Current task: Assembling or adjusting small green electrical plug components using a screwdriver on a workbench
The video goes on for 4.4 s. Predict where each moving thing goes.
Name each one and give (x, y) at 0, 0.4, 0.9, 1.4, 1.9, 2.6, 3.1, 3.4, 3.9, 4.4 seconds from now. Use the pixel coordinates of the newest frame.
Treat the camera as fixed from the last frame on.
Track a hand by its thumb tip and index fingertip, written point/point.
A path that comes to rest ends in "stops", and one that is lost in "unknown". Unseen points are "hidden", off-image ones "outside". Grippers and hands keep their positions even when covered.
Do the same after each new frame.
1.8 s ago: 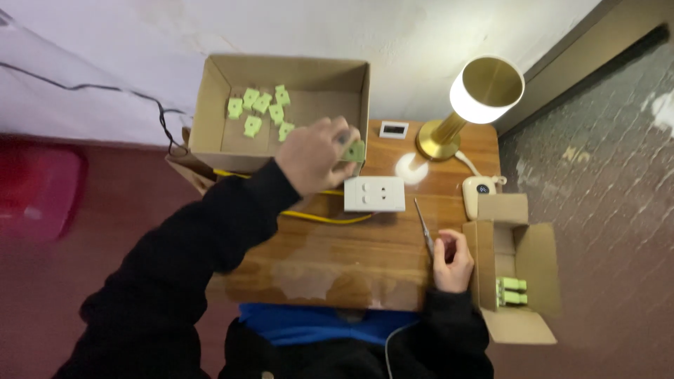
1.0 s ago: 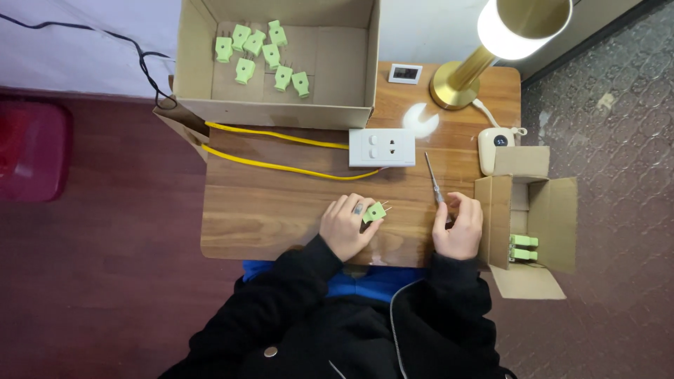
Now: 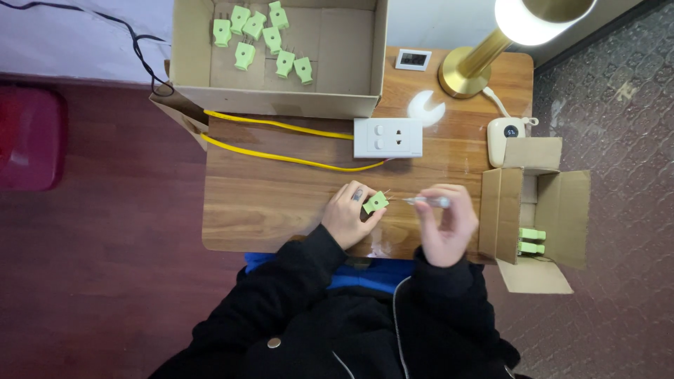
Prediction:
clear-handled screwdriver: (419, 200) (401, 198) (400, 196) (389, 201) stops
right hand: (416, 198)/(422, 195) (394, 190)/(405, 194) (391, 188)/(405, 191) (386, 201)/(381, 201) (380, 207)/(389, 198) (389, 201)/(381, 198) (383, 206)/(387, 198) (388, 208)/(389, 189) (404, 201)/(383, 191) (396, 202)/(388, 199)

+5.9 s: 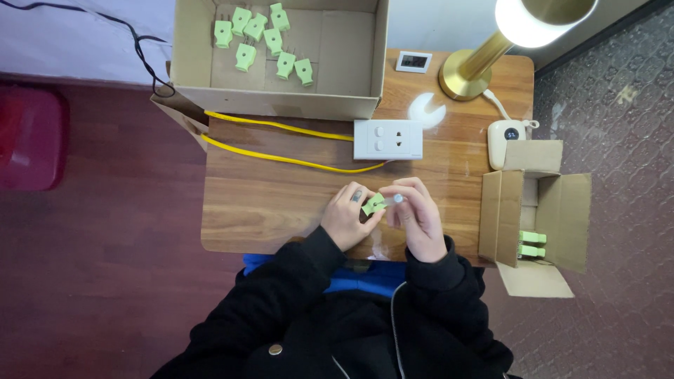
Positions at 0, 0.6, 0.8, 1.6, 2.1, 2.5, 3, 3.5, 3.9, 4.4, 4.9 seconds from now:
right hand: (402, 198)/(383, 193) (393, 204)/(386, 199) (406, 198)/(385, 187) (395, 205)/(382, 186) (391, 204)/(388, 199) (377, 217)/(400, 204) (405, 203)/(384, 191) (389, 205)/(389, 198) (384, 215)/(392, 197) (395, 204)/(389, 196) (386, 206)/(390, 194)

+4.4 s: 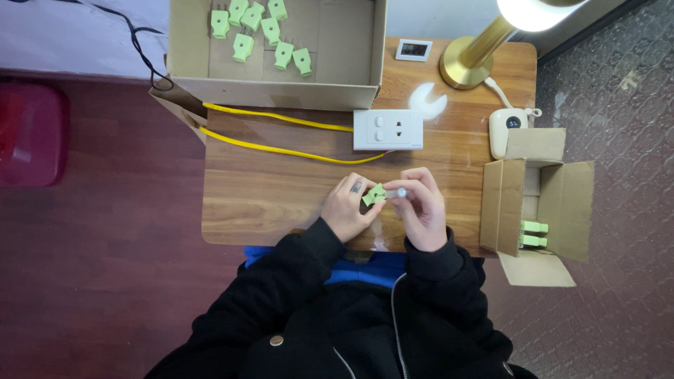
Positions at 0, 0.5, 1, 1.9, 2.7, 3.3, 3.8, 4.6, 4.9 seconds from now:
green plug cover: hidden hidden hidden hidden hidden hidden (379, 200) (384, 183) (394, 179)
clear-handled screwdriver: (391, 194) (390, 193) (393, 194) (451, 164) stops
small screw: hidden hidden hidden hidden (393, 185) (375, 184) stops
left hand: (380, 204)/(374, 189) (380, 204)/(374, 190) (381, 204)/(374, 190) (382, 202)/(374, 188) (374, 201)/(371, 183) (372, 212)/(370, 192) (371, 214)/(371, 191) (375, 210)/(372, 192) (375, 210)/(372, 191)
right hand: (394, 194)/(387, 187) (385, 196)/(389, 185) (389, 195)/(392, 184) (456, 189)/(458, 182) (403, 191)/(399, 187) (380, 211)/(382, 191) (382, 210)/(385, 190) (396, 188)/(389, 181) (400, 186)/(399, 179)

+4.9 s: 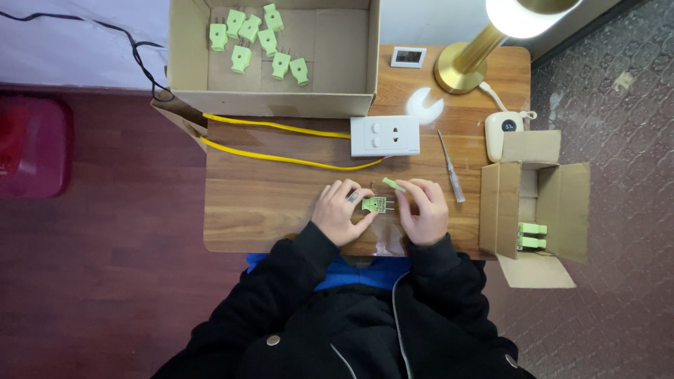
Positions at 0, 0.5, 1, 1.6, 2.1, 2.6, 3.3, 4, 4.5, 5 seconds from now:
brass plug prong: (388, 202) (388, 202) (388, 202) (388, 201) (394, 187) stops
brass plug prong: (388, 208) (388, 208) (388, 208) (388, 208) (388, 208) (388, 208) (388, 207) (392, 190) stops
left hand: (375, 215)/(371, 197) (375, 215)/(373, 197) (374, 215)/(371, 197) (374, 215)/(372, 197) (374, 215)/(372, 197) (374, 214)/(370, 196) (373, 214)/(371, 196) (375, 214)/(372, 196) (374, 216)/(372, 196) (363, 174)/(363, 171)
right hand: (399, 191)/(398, 184) (402, 189)/(402, 183) (402, 192)/(400, 187) (390, 198)/(391, 200) (400, 191)/(401, 193) (398, 195)/(396, 194) (388, 210)/(390, 208) (398, 196)/(398, 197) (381, 212)/(382, 197) (381, 213)/(383, 197)

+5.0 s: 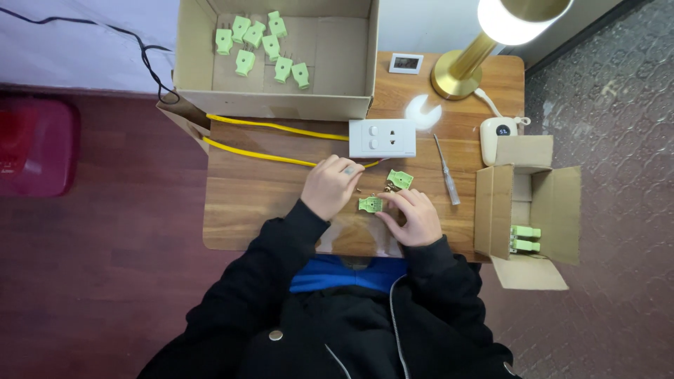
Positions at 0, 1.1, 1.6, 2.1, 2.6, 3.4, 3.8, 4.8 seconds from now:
yellow cable: (284, 160) (277, 178) stops
brass plug prong: (389, 188) (389, 188) (389, 188) (389, 188) (387, 191) (382, 199) (382, 204) (386, 206)
left hand: (360, 174)/(361, 171) (351, 202)/(352, 201) stops
right hand: (378, 213)/(380, 197) (379, 212)/(379, 197) (378, 211)/(380, 196) (385, 205)/(389, 190) (394, 195)/(393, 195) (392, 202)/(385, 204) (394, 204)/(382, 207) (397, 192)/(392, 188)

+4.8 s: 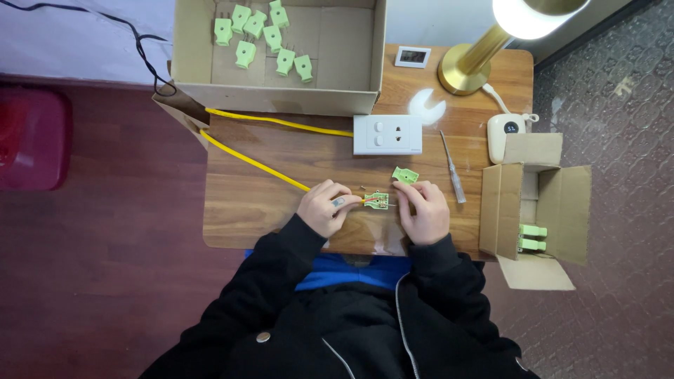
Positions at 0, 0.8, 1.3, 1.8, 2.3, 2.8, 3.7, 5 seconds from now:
green plug cover: (405, 176) (405, 176) (405, 176) (405, 176) (405, 176) (403, 176) (403, 178) (378, 202)
brass plug prong: (396, 182) (388, 198) (386, 199) (385, 199) (388, 199) (390, 199) (390, 199) hidden
right hand: (402, 192)/(396, 186) (393, 197)/(391, 199) (401, 198)/(396, 206) (386, 202)/(389, 202) (384, 202)/(387, 201) (402, 188)/(408, 175) (404, 187)/(411, 171) (380, 210)/(380, 196)

